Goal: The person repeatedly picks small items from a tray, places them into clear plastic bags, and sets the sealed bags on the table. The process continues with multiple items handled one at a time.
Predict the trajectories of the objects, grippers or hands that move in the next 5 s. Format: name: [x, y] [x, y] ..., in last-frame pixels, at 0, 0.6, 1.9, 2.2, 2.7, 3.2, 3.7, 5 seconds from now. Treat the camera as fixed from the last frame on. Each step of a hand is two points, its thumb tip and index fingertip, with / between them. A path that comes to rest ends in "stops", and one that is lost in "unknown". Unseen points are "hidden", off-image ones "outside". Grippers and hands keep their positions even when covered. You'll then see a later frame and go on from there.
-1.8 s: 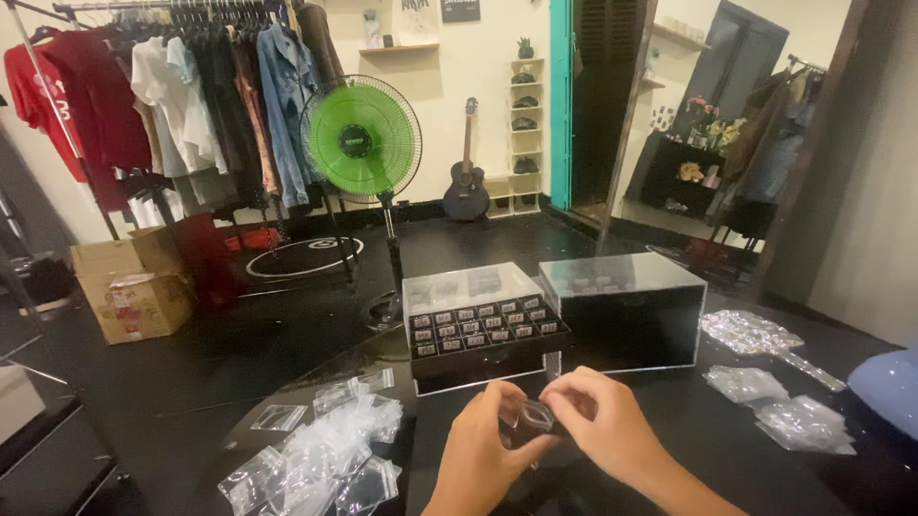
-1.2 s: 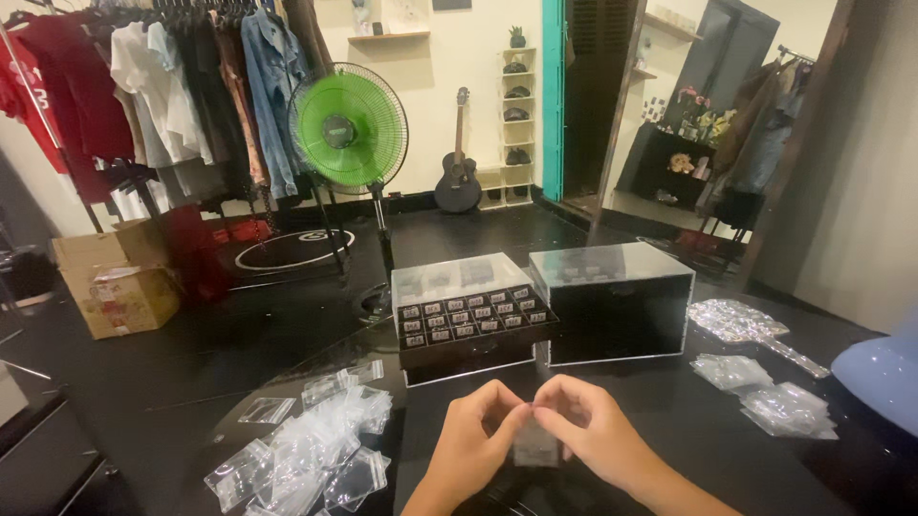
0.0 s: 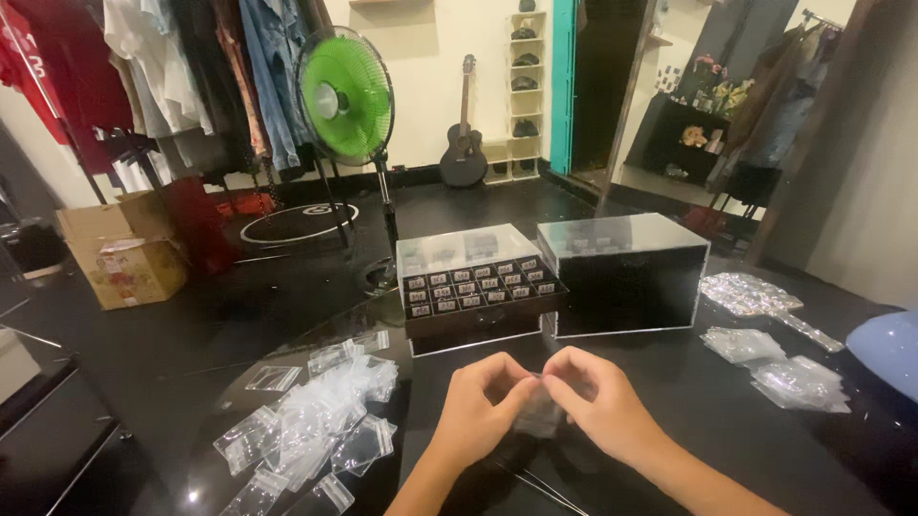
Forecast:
small clear plastic zip bag: [536, 410] [538, 411] [801, 373] [796, 386] hidden hidden hidden hidden
small clear plastic zip bag: hidden hidden hidden hidden hidden [294, 413] [484, 409] [547, 410]
left hand: [535, 381]/[530, 394] [531, 384]/[524, 396] [527, 387]/[535, 395] [529, 396]/[526, 401] [290, 436]/[287, 398] [311, 419]/[303, 399] [480, 403]/[458, 401] [540, 415]/[530, 421]
right hand: [545, 378]/[548, 392] [543, 384]/[547, 392] [802, 356]/[810, 362] [795, 369]/[815, 350] [592, 440]/[615, 446] [585, 445]/[609, 454] [515, 438]/[506, 425] [557, 415]/[566, 426]

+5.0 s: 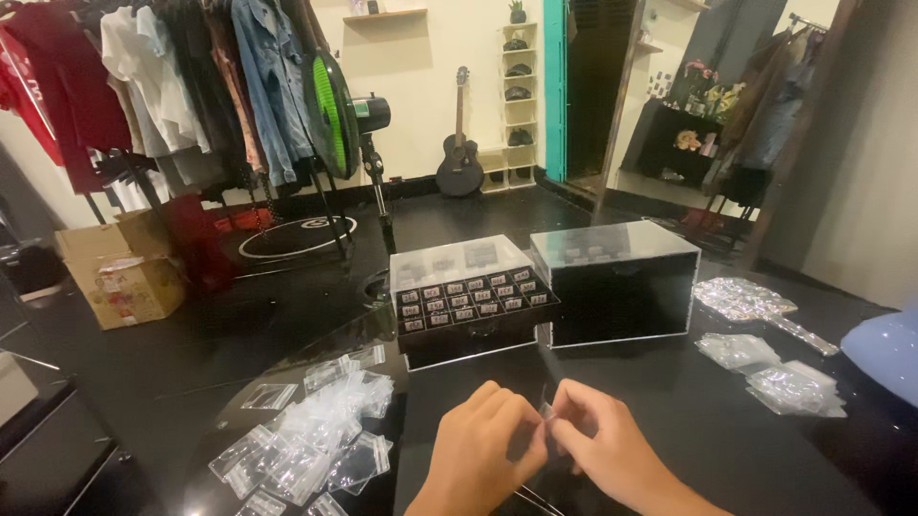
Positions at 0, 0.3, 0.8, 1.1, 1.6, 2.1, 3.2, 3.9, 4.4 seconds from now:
small clear plastic zip bag: [544, 421] [534, 425] [526, 418] [520, 414] [516, 415] [501, 402] [526, 414] [524, 434] [522, 431]
left hand: [536, 426]/[526, 432] [555, 450]/[548, 404] [538, 435]/[533, 403] [540, 431]/[526, 396] [538, 431]/[525, 393] [525, 411]/[512, 382] [519, 404]/[537, 412] [521, 427]/[519, 438] [510, 412]/[511, 429]
right hand: [553, 425]/[563, 436] [543, 414]/[554, 431] [547, 409]/[552, 423] [513, 305]/[511, 307] [484, 294]/[483, 299] [480, 284]/[485, 289] [535, 400]/[542, 402] [527, 423]/[535, 431] [533, 412]/[531, 423]

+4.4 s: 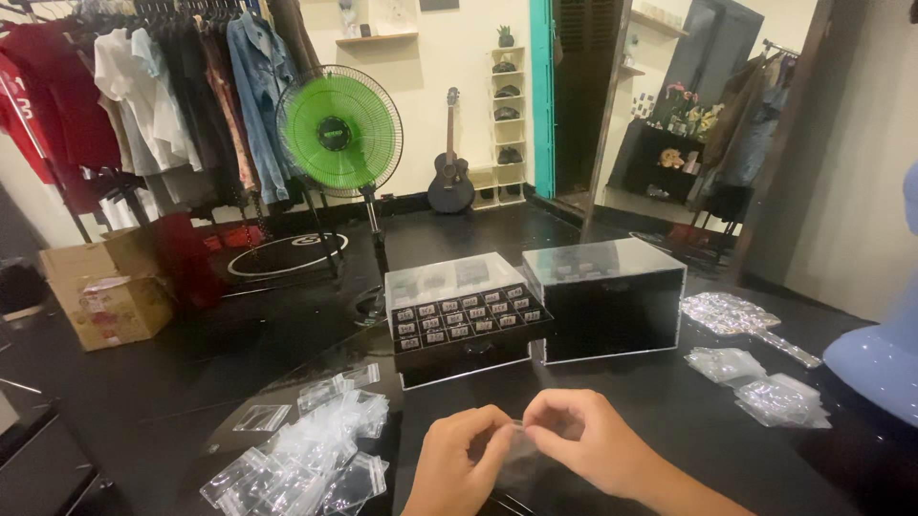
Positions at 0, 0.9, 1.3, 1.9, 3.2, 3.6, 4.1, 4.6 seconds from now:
small clear plastic zip bag: [519, 450] [517, 444] [524, 454] [534, 468] hidden hidden hidden hidden
small clear plastic zip bag: hidden hidden hidden hidden hidden hidden [338, 472] [520, 437]
left hand: [507, 431]/[508, 448] [503, 421]/[511, 437] [513, 431]/[514, 445] [520, 440]/[511, 452] [433, 440]/[402, 477] [350, 486]/[333, 448] [358, 491]/[349, 464] [525, 436]/[531, 418]
right hand: [529, 431]/[527, 442] [536, 421]/[535, 433] [524, 429]/[525, 437] [532, 435]/[533, 441] [646, 382]/[657, 392] [564, 452]/[581, 463] [550, 464]/[569, 476] [547, 423]/[537, 444]

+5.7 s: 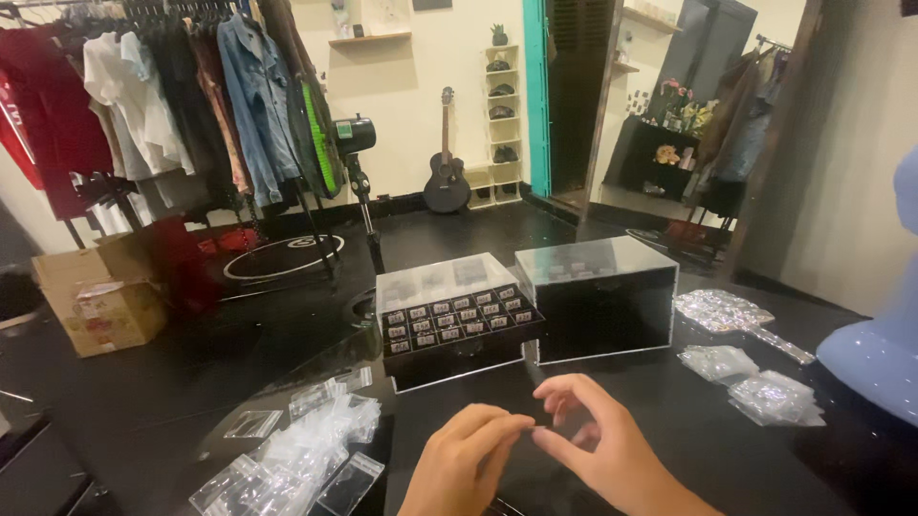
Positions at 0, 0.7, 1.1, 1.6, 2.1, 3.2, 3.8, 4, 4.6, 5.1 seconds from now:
small clear plastic zip bag: [522, 444] [528, 462] [527, 466] [526, 458] [533, 455] [505, 430] [486, 419] [489, 419] [495, 422] [495, 423]
left hand: [514, 433]/[529, 424] [508, 431]/[537, 442] [512, 428]/[521, 453] [555, 479]/[533, 432] [535, 455]/[525, 441] [531, 450]/[512, 412] [506, 428]/[494, 400] [510, 427]/[497, 401] [514, 437]/[501, 407] [515, 436]/[500, 406]
right hand: [538, 435]/[536, 403] [535, 443]/[530, 461] [530, 457]/[529, 463] [546, 447]/[552, 452] [549, 446]/[554, 454] [473, 316]/[474, 315] [464, 309]/[468, 308] [462, 302]/[467, 307] [474, 305]/[465, 316] [470, 311]/[468, 319]

